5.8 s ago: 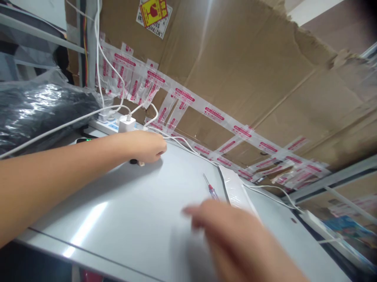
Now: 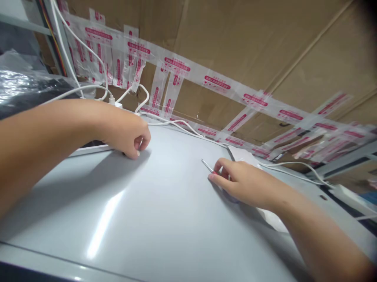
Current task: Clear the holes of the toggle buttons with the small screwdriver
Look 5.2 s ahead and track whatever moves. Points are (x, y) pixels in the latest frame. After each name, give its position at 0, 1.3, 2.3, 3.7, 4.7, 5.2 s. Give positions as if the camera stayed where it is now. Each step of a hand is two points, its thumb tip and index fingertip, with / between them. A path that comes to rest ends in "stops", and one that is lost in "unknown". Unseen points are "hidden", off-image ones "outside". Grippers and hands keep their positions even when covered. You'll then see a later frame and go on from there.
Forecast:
small screwdriver with purple handle: (217, 174) (197, 161) (199, 165) (200, 164) (200, 165) (198, 168)
small cream button: hidden (184, 150) (188, 154) (187, 152) (190, 155) (190, 157)
left hand: (136, 153)/(140, 151) (186, 155)/(187, 150) (189, 161)/(188, 156) (189, 157)/(191, 153) (191, 161)/(192, 156) (192, 162)/(192, 159)
right hand: (216, 171)/(221, 176) (199, 163)/(200, 174) (199, 167)/(201, 181) (202, 165)/(211, 181) (200, 165)/(211, 182) (199, 168)/(209, 184)

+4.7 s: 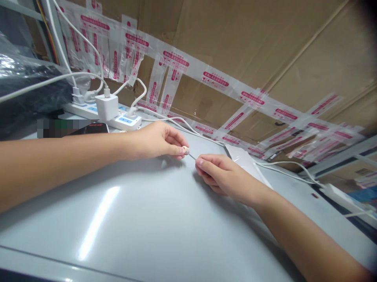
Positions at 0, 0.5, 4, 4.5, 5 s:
small screwdriver with purple handle: (196, 160) (194, 163) hidden hidden (365, 84)
small cream button: (186, 150) (185, 153) (179, 145) (178, 147) (178, 141)
left hand: (187, 156)/(188, 152) (187, 157)/(188, 155) (183, 153)/(182, 152) (185, 149)/(181, 149) (185, 148)/(182, 146)

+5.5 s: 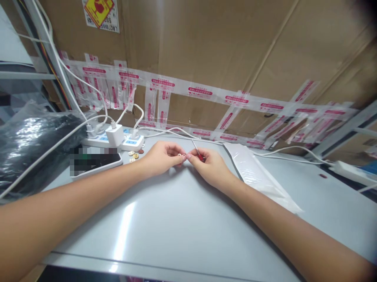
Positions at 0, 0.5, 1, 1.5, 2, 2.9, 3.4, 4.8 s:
small screwdriver with purple handle: (200, 156) (201, 158) (199, 155) (216, 170) (225, 179) (221, 197) stops
small cream button: (181, 155) (182, 158) hidden hidden hidden hidden (191, 157) (190, 159)
thin metal needle: hidden hidden hidden (214, 146) (228, 139) (209, 144) (190, 155) (175, 159)
left hand: (190, 159)/(187, 158) (188, 162)/(187, 161) (185, 167)/(185, 168) (182, 165)/(182, 166) (182, 167)/(182, 167) (198, 176)/(199, 179) (191, 160)/(190, 163) (191, 161)/(190, 162)
right hand: (188, 156)/(187, 162) (190, 160)/(192, 163) (194, 157)/(195, 161) (216, 140)/(216, 141) (233, 133)/(235, 132) (207, 149)/(207, 151) (193, 155)/(193, 158) (191, 160)/(193, 163)

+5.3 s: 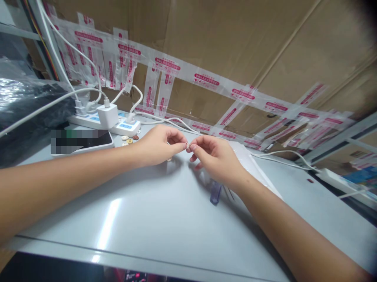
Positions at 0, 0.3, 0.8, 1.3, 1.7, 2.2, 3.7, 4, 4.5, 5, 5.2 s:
small cream button: (188, 147) (188, 148) (188, 149) (188, 145) (191, 142) (191, 144) (196, 141) (196, 142) (189, 148) (182, 152) (182, 153)
small cream button: (169, 160) (169, 160) (169, 160) (169, 160) (169, 160) (169, 160) (169, 160) (169, 158) (180, 144) (184, 146) (185, 148)
thin metal needle: (169, 143) hidden hidden hidden (200, 145) (196, 140) (199, 137) (199, 138) (190, 146) hidden hidden
left hand: (190, 147)/(187, 150) (189, 148)/(186, 153) (187, 150)/(187, 154) (190, 148)/(188, 149) (183, 142)/(186, 143) (175, 130)/(159, 133) (166, 160)/(176, 164) (167, 158)/(171, 160) (179, 147)/(183, 147) (183, 149)/(186, 151) (183, 149)/(187, 152)
right hand: (190, 147)/(190, 151) (191, 150)/(189, 154) (192, 152)/(190, 156) (188, 148)/(188, 152) (187, 144)/(193, 148) (188, 147)/(196, 147) (194, 143)/(200, 145) (193, 142)/(200, 144) (187, 150)/(193, 150) (183, 155)/(185, 159) (182, 155)/(183, 160)

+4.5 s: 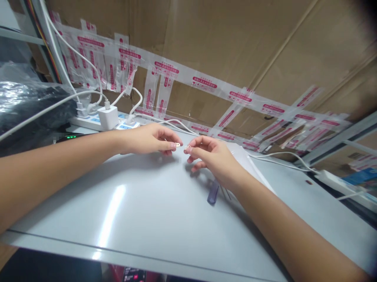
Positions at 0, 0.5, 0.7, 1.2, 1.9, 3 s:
small cream button: (186, 149) (180, 153) (180, 153) (183, 150) (185, 145) (182, 147)
left hand: (177, 147)/(181, 148) (181, 149)/(184, 152) (181, 150)/(185, 153) stops
right hand: (185, 150)/(191, 151) (181, 156)/(183, 159) (180, 156)/(181, 160) (179, 151)/(182, 159) (180, 150)/(182, 156) (181, 147)/(182, 151)

